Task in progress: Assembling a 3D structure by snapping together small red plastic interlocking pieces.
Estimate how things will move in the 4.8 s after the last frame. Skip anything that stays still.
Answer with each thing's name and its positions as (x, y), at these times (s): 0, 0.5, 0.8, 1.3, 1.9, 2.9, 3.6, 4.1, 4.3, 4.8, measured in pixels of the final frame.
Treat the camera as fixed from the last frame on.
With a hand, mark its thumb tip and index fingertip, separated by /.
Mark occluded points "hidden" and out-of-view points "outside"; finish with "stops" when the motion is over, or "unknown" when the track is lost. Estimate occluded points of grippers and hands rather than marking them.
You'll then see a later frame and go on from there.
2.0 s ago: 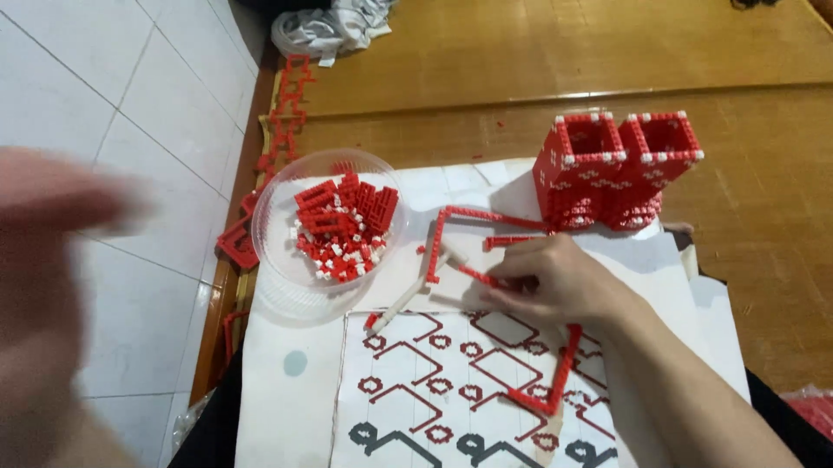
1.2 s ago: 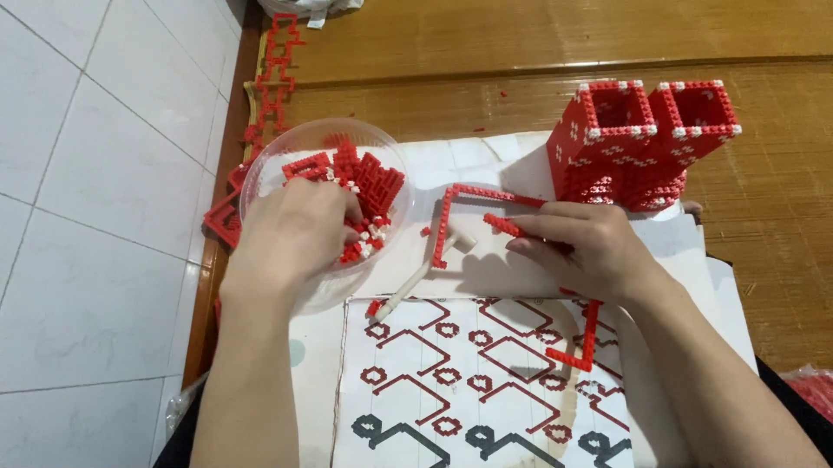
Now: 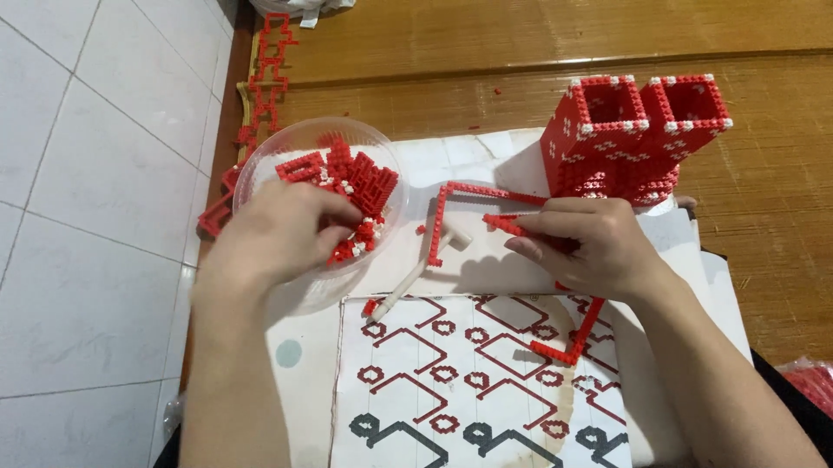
large angular red block frame: (592, 312) (592, 313) (623, 314) (683, 327) (661, 323) (630, 319) (637, 309) (632, 310) stops
small red block: hidden hidden hidden hidden hidden hidden (506, 256) (512, 244) stops
left hand: (335, 228)/(357, 220) (363, 234)/(373, 215) (482, 240)/(494, 233) (493, 298)/(508, 296) (514, 256)/(518, 254) (512, 274)/(518, 266) (511, 271)/(504, 223) (510, 252)/(513, 229) (510, 247)/(514, 223) (508, 245)/(513, 225)
right hand: (513, 243)/(509, 223) (510, 247)/(510, 231) (547, 254)/(515, 211) (573, 290)/(552, 286) (570, 285)/(546, 279) (543, 274)/(514, 259) (548, 255)/(505, 258) (555, 249)/(517, 247) (558, 247)/(516, 237) (552, 245)/(518, 235)

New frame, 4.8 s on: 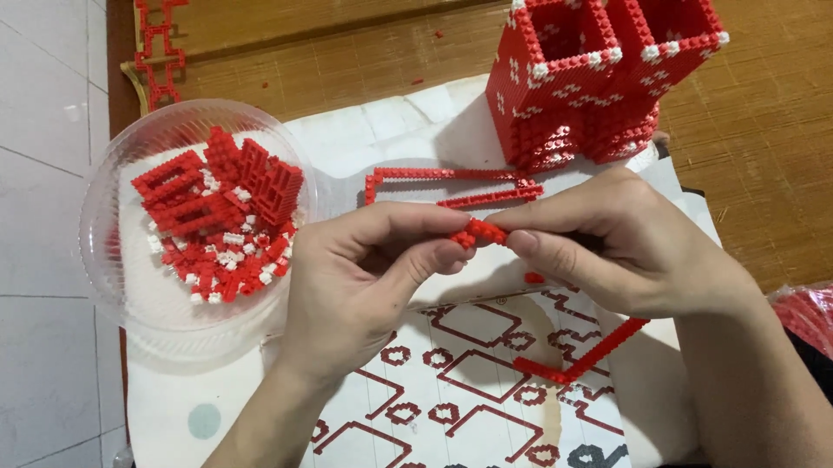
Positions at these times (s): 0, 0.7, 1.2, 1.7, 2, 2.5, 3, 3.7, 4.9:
large angular red block frame: (629, 328) (628, 327) (630, 328) (639, 323) (656, 299) (736, 283) (693, 281) (667, 297) (624, 305)
straight red block strip: (489, 198) (489, 198) (489, 198) (489, 198) (489, 198) (489, 198) (514, 171) (470, 254) (450, 207)
small red block: (463, 239) (465, 241) (456, 228) (466, 240) (496, 214) (605, 156) (548, 153) (500, 213) (491, 196)
left hand: (459, 250)/(462, 220) (465, 250)/(464, 221) (462, 241)/(473, 202) (465, 246)/(459, 244) (368, 235)/(366, 204) (300, 202)/(349, 181) (487, 227)/(485, 179) (441, 303)/(477, 198) (431, 219)/(461, 201)
right hand: (517, 243)/(471, 231) (516, 243)/(468, 229) (503, 242)/(532, 278) (493, 267)/(474, 244) (540, 228)/(526, 210) (647, 176)/(604, 175) (597, 172)/(559, 133) (537, 234)/(513, 191) (513, 205)/(488, 194)

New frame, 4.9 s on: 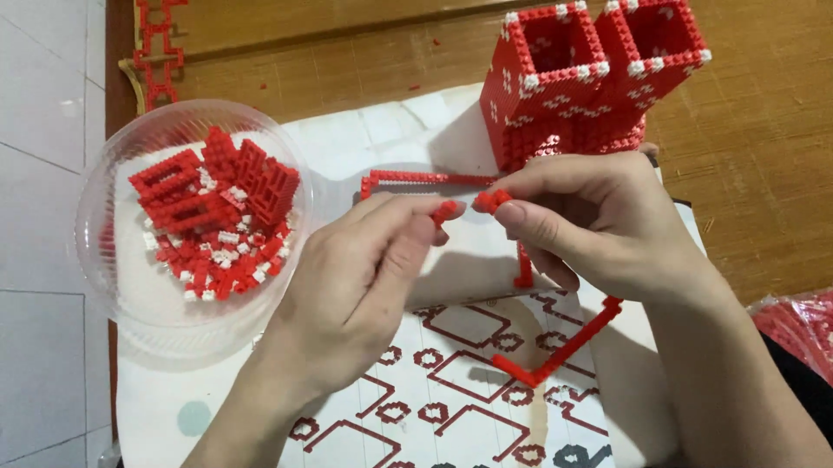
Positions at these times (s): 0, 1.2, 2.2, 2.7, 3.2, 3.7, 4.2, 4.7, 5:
large angular red block frame: (609, 309) (574, 338) (566, 334) (564, 342) (568, 341) (574, 338) (579, 338) (567, 342) (571, 335)
straight red block strip: (445, 212) (457, 214) hidden hidden hidden hidden hidden hidden (457, 193)
small red block: (484, 203) (469, 209) (471, 205) (474, 208) (474, 214) (479, 210) (468, 193) hidden hidden
left hand: (427, 223)/(456, 207) (453, 223)/(455, 194) (456, 219)/(460, 193) (461, 222)/(466, 194) (452, 226)/(464, 202) (455, 224)/(470, 194) (459, 198)/(463, 175) (489, 229)/(471, 175) (412, 226)/(397, 181)
right hand: (505, 212)/(481, 200) (493, 217)/(467, 205) (490, 209)/(470, 202) (486, 216)/(469, 205) (495, 218)/(471, 209) (498, 212)/(473, 211) (485, 193)/(465, 202) (484, 206)/(478, 208) (545, 150)/(538, 185)

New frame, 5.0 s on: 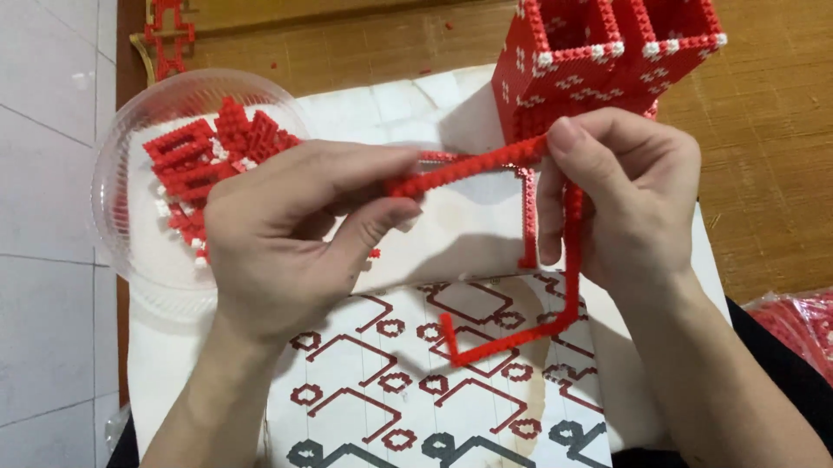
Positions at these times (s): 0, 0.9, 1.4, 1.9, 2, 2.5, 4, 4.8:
large angular red block frame: (571, 309) (549, 341) (550, 329) (631, 161) (628, 166) (517, 15) outside (568, 139)
straight red block strip: (466, 168) (486, 213) (501, 213) (510, 229) (512, 233) (523, 253) (624, 126) (539, 152)
left hand: (420, 198)/(408, 152) (462, 218)/(461, 191) (464, 227)/(468, 218) (184, 169)/(134, 173) (175, 182)/(163, 148) (245, 102)/(314, 110) (280, 224)/(311, 191) (136, 167)/(169, 173)
right hand: (555, 128)/(546, 164) (477, 209)/(484, 204) (469, 212)/(464, 208) (666, 164)/(660, 141) (652, 251)/(662, 225) (498, 241)/(508, 245) (630, 135)/(634, 34) (570, 152)/(586, 113)

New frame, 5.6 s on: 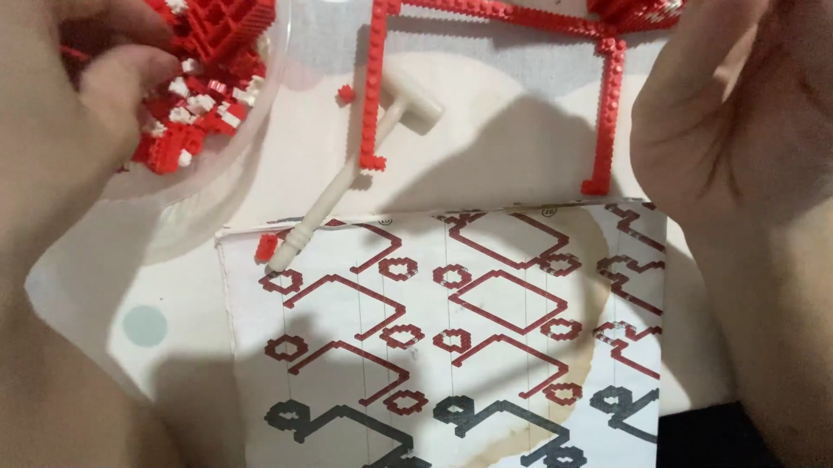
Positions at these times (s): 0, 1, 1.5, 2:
large angular red block frame: hidden (809, 293) (816, 313) (824, 216)
right hand: (758, 1)/outside outside (722, 9)/outside (546, 83)/(539, 60)

